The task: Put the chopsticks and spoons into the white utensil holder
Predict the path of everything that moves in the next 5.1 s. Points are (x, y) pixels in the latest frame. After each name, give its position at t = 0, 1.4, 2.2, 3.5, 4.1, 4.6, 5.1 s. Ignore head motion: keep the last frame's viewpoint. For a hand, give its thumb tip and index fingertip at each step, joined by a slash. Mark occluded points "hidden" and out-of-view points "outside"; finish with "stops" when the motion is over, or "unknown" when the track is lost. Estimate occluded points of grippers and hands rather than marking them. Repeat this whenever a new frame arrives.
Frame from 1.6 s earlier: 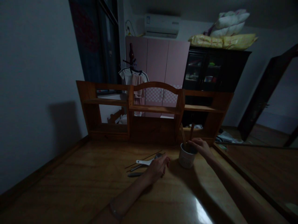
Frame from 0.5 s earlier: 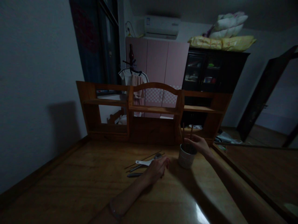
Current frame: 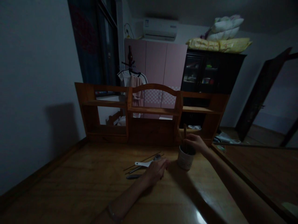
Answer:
dark wooden chopsticks: (185, 134) (189, 135) (189, 136) (198, 138) stops
pair of brown wooden chopsticks: (143, 161) (143, 161) (143, 161) (143, 161) (148, 157) (147, 158) (148, 146)
left hand: (168, 162)/(170, 169) (168, 162)/(170, 169) (168, 163)/(170, 169) (152, 157)/(152, 155) (153, 158)/(153, 155) (149, 159)/(149, 156) (146, 151)/(151, 142)
right hand: (184, 140)/(185, 140) (185, 139)/(184, 140) (188, 138)/(188, 138) (202, 141)/(194, 142) (201, 154)/(191, 154) (200, 156)/(191, 154) (205, 159)/(206, 153)

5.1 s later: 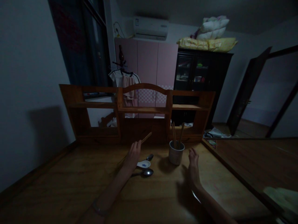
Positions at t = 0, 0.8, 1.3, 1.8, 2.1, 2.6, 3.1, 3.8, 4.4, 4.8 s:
pair of brown wooden chopsticks: (138, 146) (163, 155) (166, 163) stops
left hand: (137, 150)/(142, 141) (164, 163)/(165, 152) (165, 173)/(168, 173) (168, 177)/(165, 175) (167, 177)/(166, 176) (168, 176)/(169, 177) (166, 174)/(169, 177) (168, 174)/(171, 176) (167, 175)/(169, 179) (167, 175)/(169, 180)
right hand: (192, 154)/(194, 148) (168, 148)/(170, 150) (169, 148)/(171, 151) (169, 152)/(171, 154) (169, 153)/(171, 156) (169, 154)/(171, 157) (171, 153)/(172, 157) (172, 153)/(169, 150) (172, 154)/(168, 150) (170, 155)/(170, 155)

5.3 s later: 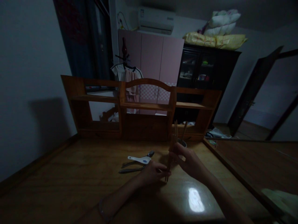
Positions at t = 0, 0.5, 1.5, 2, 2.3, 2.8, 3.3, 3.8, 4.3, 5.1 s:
pair of brown wooden chopsticks: (170, 160) (170, 160) (194, 131) (190, 134) (191, 134) (193, 134) (195, 132) (192, 136) (190, 137) (192, 135)
left hand: (170, 174)/(171, 174) (170, 175)/(169, 176) (168, 167)/(172, 167) (167, 167)/(172, 167) (168, 168)/(172, 167) (168, 170)/(171, 167) (168, 172)/(172, 168) (168, 172)/(171, 169) (168, 172)/(171, 169) (171, 164)/(165, 144)
right hand: (172, 154)/(173, 155) (173, 155)/(174, 157) (196, 130)/(196, 130) (190, 133)/(190, 134) unknown

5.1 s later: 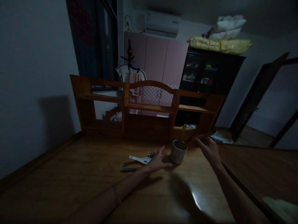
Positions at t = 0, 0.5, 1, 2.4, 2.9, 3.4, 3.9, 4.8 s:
small metal spoon: (143, 159) (143, 159) (143, 159) (143, 159) (143, 159) (147, 156) (146, 157) (146, 151)
left hand: (172, 166)/(166, 146) (183, 163)/(176, 147) (185, 164)/(176, 148) (144, 151)/(146, 152) (144, 153)/(145, 153) stops
right hand: (196, 139)/(197, 139) (196, 140)/(196, 141) (190, 141)/(192, 142) unknown

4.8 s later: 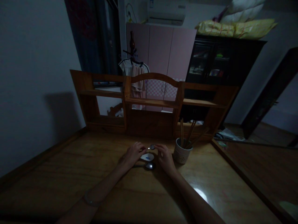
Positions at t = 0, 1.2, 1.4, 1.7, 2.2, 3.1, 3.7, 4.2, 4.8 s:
small metal spoon: (145, 149) (144, 146) (145, 146) (145, 146) (154, 142) (152, 146) (152, 144) (152, 146) (157, 142)
left hand: (147, 150)/(146, 150) (143, 147)/(147, 145) (143, 148)/(148, 146) (144, 148)/(150, 146) (140, 145)/(146, 139) (145, 149)/(149, 148) (143, 148)/(149, 146) (146, 149)/(149, 148) (148, 148)/(151, 145)
right hand: (160, 153)/(153, 146) (157, 149)/(157, 144) (157, 149)/(158, 142) (159, 148)/(157, 145) (168, 144)/(166, 141) (163, 148)/(164, 139) (162, 148)/(163, 141) (163, 148)/(162, 145) (175, 134)/(172, 132)

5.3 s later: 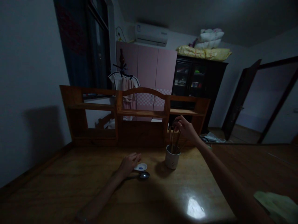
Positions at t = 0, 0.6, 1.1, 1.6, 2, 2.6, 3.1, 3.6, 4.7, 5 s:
small metal spoon: (173, 136) (171, 147) (171, 147) (169, 145) stops
white ceramic soup spoon: (139, 167) (139, 167) (139, 167) (139, 167) (138, 166) (141, 160) (141, 157) (141, 155) (145, 157) (146, 157)
left hand: (140, 156)/(141, 161) (138, 154)/(140, 162) (138, 153)/(139, 163) (140, 158)/(140, 160) (142, 164)/(139, 163) (141, 158)/(140, 160) (140, 157)/(141, 155) (137, 158)/(141, 154) (143, 158)/(146, 155) (144, 160)/(145, 159)
right hand: (178, 123)/(175, 121) (168, 139)/(165, 138) (168, 138)/(164, 139) (167, 132)/(162, 129) (146, 160)/(144, 159) (148, 162)/(145, 156) (149, 161)/(146, 151) (149, 160)/(147, 151) (154, 157)/(150, 150) (155, 157)/(151, 152)

